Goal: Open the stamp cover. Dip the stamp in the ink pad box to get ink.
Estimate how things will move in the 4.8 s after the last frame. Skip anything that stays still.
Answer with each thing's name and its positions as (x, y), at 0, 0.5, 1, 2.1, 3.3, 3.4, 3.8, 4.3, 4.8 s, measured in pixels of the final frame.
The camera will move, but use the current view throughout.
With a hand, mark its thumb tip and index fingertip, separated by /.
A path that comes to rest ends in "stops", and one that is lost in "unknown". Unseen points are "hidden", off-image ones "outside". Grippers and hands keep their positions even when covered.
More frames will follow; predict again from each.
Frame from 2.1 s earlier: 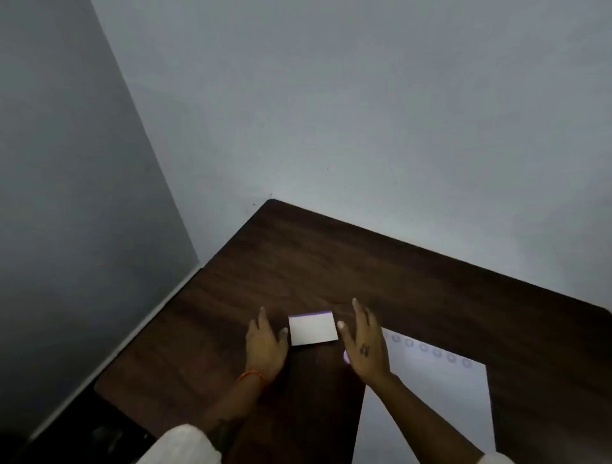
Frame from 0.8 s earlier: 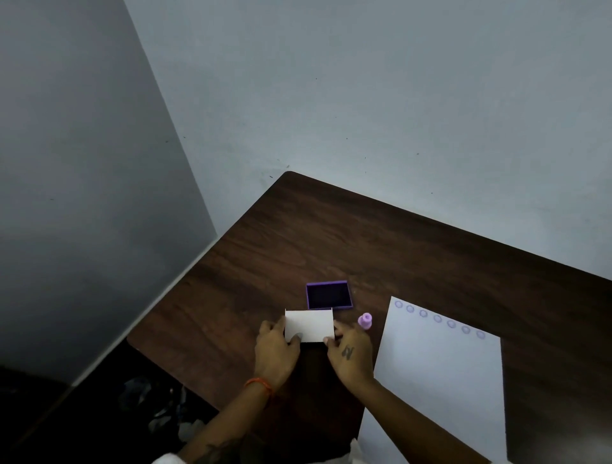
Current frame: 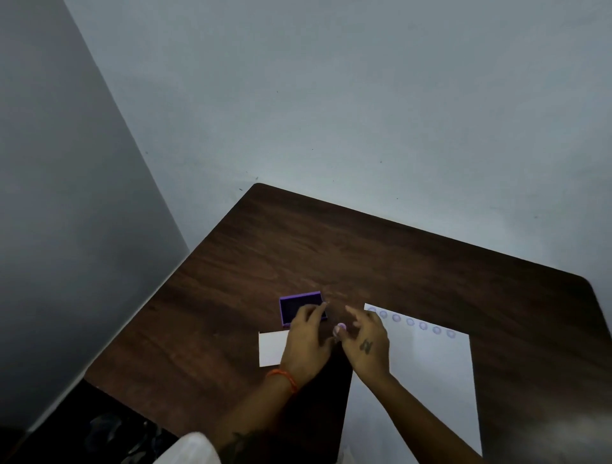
small purple stamp: (340, 328) (343, 326) (347, 325) (366, 314) (292, 311) (291, 311) (290, 313) (291, 302) (288, 303)
left hand: (333, 333)/(325, 301) (338, 326)/(339, 323) (344, 331)/(342, 318) (339, 342)/(343, 335) (292, 320)/(279, 288) stops
right hand: (336, 321)/(347, 306) (336, 322)/(337, 328) (348, 317)/(344, 321) (370, 321)/(360, 313) (298, 310)/(289, 305) (293, 307)/(287, 302) (293, 310)/(287, 302) (295, 298)/(291, 295) (291, 308)/(290, 298)

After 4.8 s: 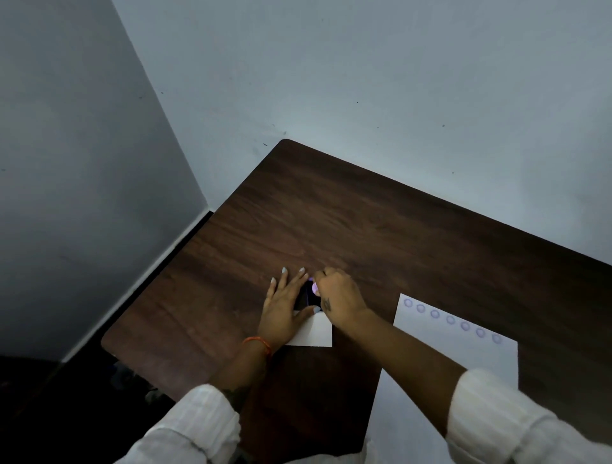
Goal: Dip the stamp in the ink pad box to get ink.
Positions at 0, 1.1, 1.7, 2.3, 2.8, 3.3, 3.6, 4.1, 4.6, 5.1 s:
small purple stamp: (317, 288) (332, 286) (329, 285) (332, 299) (338, 286) (343, 298) (341, 296) (349, 292) (482, 342) (557, 370)
left hand: (317, 302)/(306, 269) (318, 302)/(306, 269) (317, 302)/(306, 269) (317, 301)/(306, 269) (318, 301)/(307, 269) (318, 301)/(307, 269) (319, 301)/(307, 269) (316, 302)/(306, 269) (324, 294)/(313, 264) (486, 370)/(489, 323)
right hand: (319, 293)/(317, 280) (334, 283)/(329, 281) (334, 281)/(339, 292) (339, 301)/(327, 287) (339, 284)/(338, 280) (352, 299)/(342, 292) (344, 299)/(338, 288) (349, 294)/(346, 291) (481, 346)/(478, 337) (553, 371)/(547, 360)

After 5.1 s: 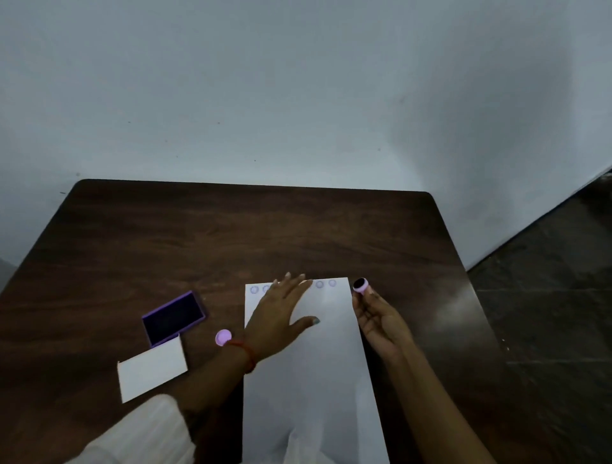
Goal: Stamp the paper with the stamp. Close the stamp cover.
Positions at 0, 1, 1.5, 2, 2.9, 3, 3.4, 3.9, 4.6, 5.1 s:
small purple stamp: (361, 286) (346, 280) (344, 282) (343, 283) (371, 285) (368, 297) (343, 321) (335, 329) (247, 341) (240, 341)
round purple stamp cap: (224, 338) (224, 338) (224, 338) (224, 338) (224, 338) (224, 338) (225, 337) (225, 337) (230, 349) (222, 349)
left hand: (317, 314)/(310, 275) (325, 317)/(322, 275) (325, 317)/(321, 275) (326, 318)/(320, 275) (326, 313)/(318, 269) (323, 310)/(313, 268) (244, 342)/(234, 307) (229, 342)/(227, 328) (240, 353)/(234, 324) (228, 355)/(217, 332)
right hand: (360, 288)/(354, 283) (346, 280)/(344, 274) (340, 283)/(341, 276) (342, 283)/(341, 276) (364, 288)/(365, 282) (363, 299)/(359, 293) (343, 324)/(337, 317) (336, 332)/(330, 325) (238, 343)/(238, 335) (228, 345)/(232, 335)

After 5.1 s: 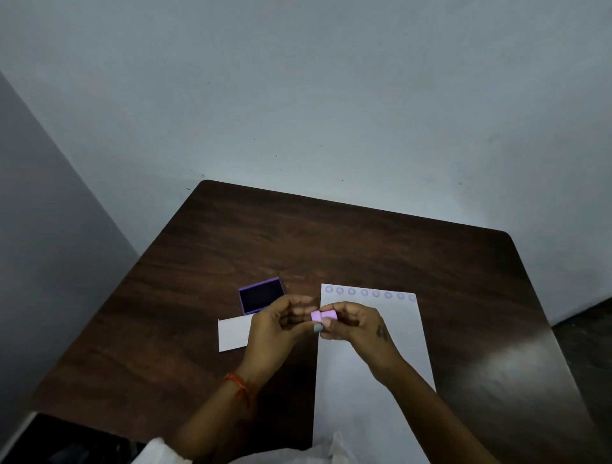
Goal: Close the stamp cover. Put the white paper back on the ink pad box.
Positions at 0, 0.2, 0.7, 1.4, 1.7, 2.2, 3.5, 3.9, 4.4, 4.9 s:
small white paper card: (240, 332) (240, 332) (240, 332) (240, 332) (240, 332) (245, 330) (267, 301) (266, 305) (265, 303) (264, 299)
small purple stamp: (328, 315) (324, 314) (323, 311) (309, 313) (304, 314) (304, 314) hidden hidden hidden hidden
round purple stamp cap: (316, 316) (316, 315) (311, 311) (303, 316) (301, 318) (301, 318) hidden hidden hidden hidden
left hand: (318, 323)/(314, 301) (320, 320)/(318, 308) (315, 318)/(311, 304) (295, 323)/(288, 303) (285, 324)/(276, 301) (235, 335)/(206, 316) (262, 310)/(243, 297) (256, 315)/(243, 300) (244, 306)/(240, 302) (246, 301)/(240, 302)
right hand: (318, 316)/(319, 311) (320, 309)/(318, 311) (317, 310)/(318, 303) (306, 304)/(305, 316) (296, 311)/(304, 302) (253, 325)/(268, 307) (277, 296)/(285, 283) (277, 299)/(284, 287) (277, 298)/(284, 285) (275, 295)/(285, 277)

